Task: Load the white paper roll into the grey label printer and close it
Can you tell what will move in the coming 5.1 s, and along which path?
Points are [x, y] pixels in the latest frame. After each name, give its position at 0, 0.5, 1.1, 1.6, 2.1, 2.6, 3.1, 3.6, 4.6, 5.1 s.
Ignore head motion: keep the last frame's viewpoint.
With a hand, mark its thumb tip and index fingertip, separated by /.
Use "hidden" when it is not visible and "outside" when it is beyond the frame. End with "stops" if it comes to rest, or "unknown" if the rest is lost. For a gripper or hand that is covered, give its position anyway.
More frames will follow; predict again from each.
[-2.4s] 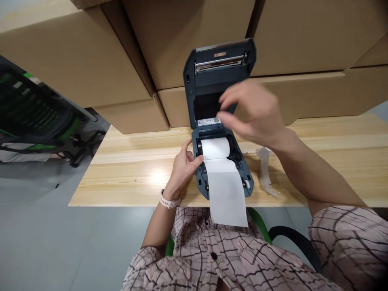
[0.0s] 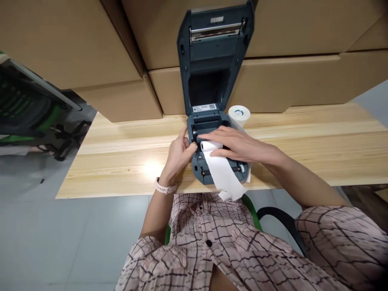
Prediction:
grey label printer with hinged lid: [209, 113] [209, 113] [209, 113] [209, 113] [209, 113] [209, 113] [223, 134] [214, 142] [219, 145] [223, 137]
left hand: [194, 145]/[191, 124] [196, 143]/[190, 124] [200, 142]/[192, 124] [200, 141]/[190, 124] [202, 141]/[190, 124] [202, 141]/[190, 124] [174, 148]/[169, 125] [206, 167]/[218, 151] [210, 202]/[206, 186] [188, 153]/[183, 141]
right hand: [209, 153]/[198, 139] [218, 171]/[208, 165] [217, 171]/[210, 162] [217, 169]/[211, 162] [218, 168]/[213, 162] [261, 110]/[245, 96] [291, 105]/[237, 93] [241, 158]/[223, 143] [230, 171]/[220, 153] [261, 183]/[276, 101]

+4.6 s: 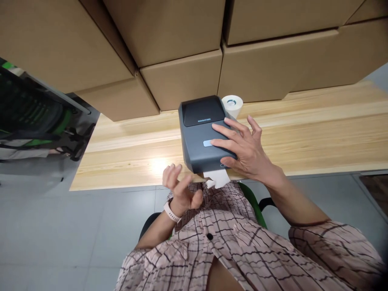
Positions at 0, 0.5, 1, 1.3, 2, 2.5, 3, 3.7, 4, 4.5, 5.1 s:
grey label printer with hinged lid: [206, 133] [210, 125] [201, 102] stops
large white paper roll: [232, 107] [232, 107] [232, 107] [232, 107] [232, 107] [232, 107] [252, 84] [204, 129] [202, 125] stops
small white paper roll: [205, 135] [205, 135] [205, 135] [205, 136] [263, 123] [255, 128] stops
left hand: [199, 187]/[193, 171] [179, 144]/[174, 133] [194, 133]/[178, 117] [194, 133]/[181, 116] [188, 133]/[173, 115] [188, 133]/[175, 113] [187, 134]/[177, 112] [188, 136]/[181, 114] [188, 136]/[183, 115] [187, 135]/[183, 115] [216, 185]/[221, 164]
right hand: [217, 157]/[208, 142] [234, 162]/[242, 82] [181, 97]/[177, 80] [198, 136]/[200, 136] [261, 128]/[261, 109] [243, 113]/[232, 93] [236, 92]/[226, 88] [193, 140]/[197, 129] [203, 157]/[192, 144] [200, 175]/[194, 154] outside

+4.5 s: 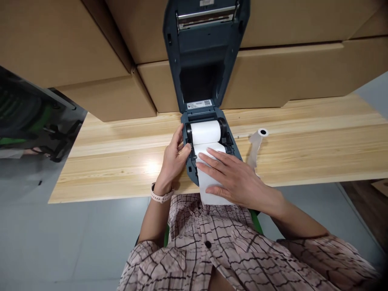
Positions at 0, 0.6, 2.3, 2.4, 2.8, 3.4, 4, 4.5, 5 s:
grey label printer with hinged lid: [204, 109] [201, 106] [209, 146] [209, 143] [209, 143] [215, 143] [204, 110] [205, 107] [205, 107]
large white paper roll: [206, 133] [206, 133] [206, 133] [206, 133] [206, 133] [206, 133] [206, 133] [206, 133] [256, 108]
left hand: [189, 143]/[185, 122] [221, 201]/[230, 180] unknown
right hand: [204, 189]/[197, 165] outside [234, 160]/[238, 133] [235, 161]/[231, 144] [208, 183]/[205, 163] [258, 173]/[249, 131] [215, 10]/outside [201, 145]/[184, 120] [257, 117]/[250, 69]

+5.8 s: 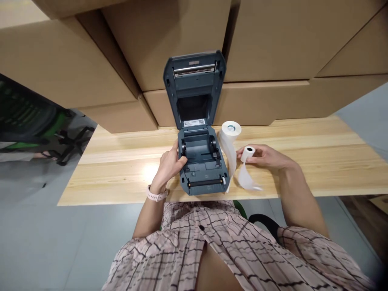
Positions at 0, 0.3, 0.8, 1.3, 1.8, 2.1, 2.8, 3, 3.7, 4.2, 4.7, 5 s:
grey label printer with hinged lid: [198, 128] [198, 128] [198, 128] [198, 128] [198, 128] [198, 128] [198, 129] [204, 157] [202, 160] [201, 165] [201, 167] [202, 160]
small white paper roll: [247, 154] [207, 158] [200, 161] stops
left hand: [182, 159]/[183, 141] [183, 159]/[183, 141] [189, 165]/[190, 150] [198, 161]/[199, 154] [198, 160]/[199, 158] [197, 158]/[198, 154] [169, 167]/[173, 162] [162, 195]/[171, 187] [186, 189]/[197, 177] [217, 200]/[210, 209] [157, 183]/[166, 190] [178, 156]/[174, 153]
right hand: [248, 163]/[241, 157] [210, 164]/[199, 155] [196, 165]/[191, 159] [202, 160]/[193, 158] [208, 147]/[202, 153] [206, 150]/[201, 154] [252, 26]/[210, 52] [228, 150]/[203, 138] [215, 177]/[201, 162] [219, 185]/[202, 171] [221, 192]/[208, 166] [226, 154]/[226, 104]

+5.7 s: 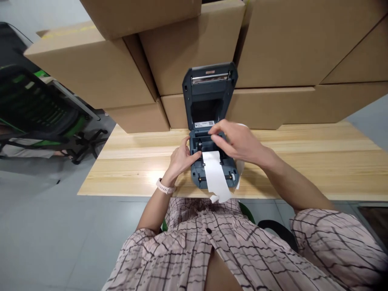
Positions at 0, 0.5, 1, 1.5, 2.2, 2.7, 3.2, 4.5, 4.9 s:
large white paper roll: [242, 129] [242, 129] [242, 129] [237, 133] [210, 148] [209, 150] [209, 147] stops
small white paper roll: [211, 156] [218, 159] [263, 152] stops
left hand: [201, 152]/[191, 137] [193, 154]/[192, 135] [193, 153]/[192, 135] [193, 153]/[192, 133] [194, 153]/[192, 134] [196, 153]/[194, 136] [196, 153]/[195, 136] [214, 186]/[220, 171] [204, 194]/[212, 189]
right hand: [213, 132]/[210, 130] [220, 163]/[206, 152] [262, 156]/[258, 141] [239, 140]/[231, 128] [203, 160]/[202, 147] [201, 161]/[201, 146] [211, 186]/[204, 165] [244, 55]/[232, 54] [257, 83]/[226, 95]

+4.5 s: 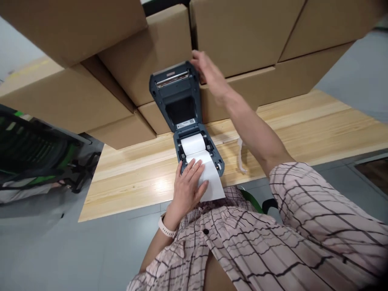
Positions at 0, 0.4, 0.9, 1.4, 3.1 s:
grey label printer with hinged lid: [187, 125] [191, 130] [197, 150] [198, 150] [201, 146]
left hand: [205, 181]/[207, 165] [193, 190]/[199, 184] [187, 164]/[173, 152] [187, 176]/[177, 163] [171, 168]/[172, 149]
right hand: [198, 56]/[190, 56] [208, 79]/[191, 94] [209, 160]/[211, 131] [212, 161]/[216, 132] [218, 167]/[217, 130]

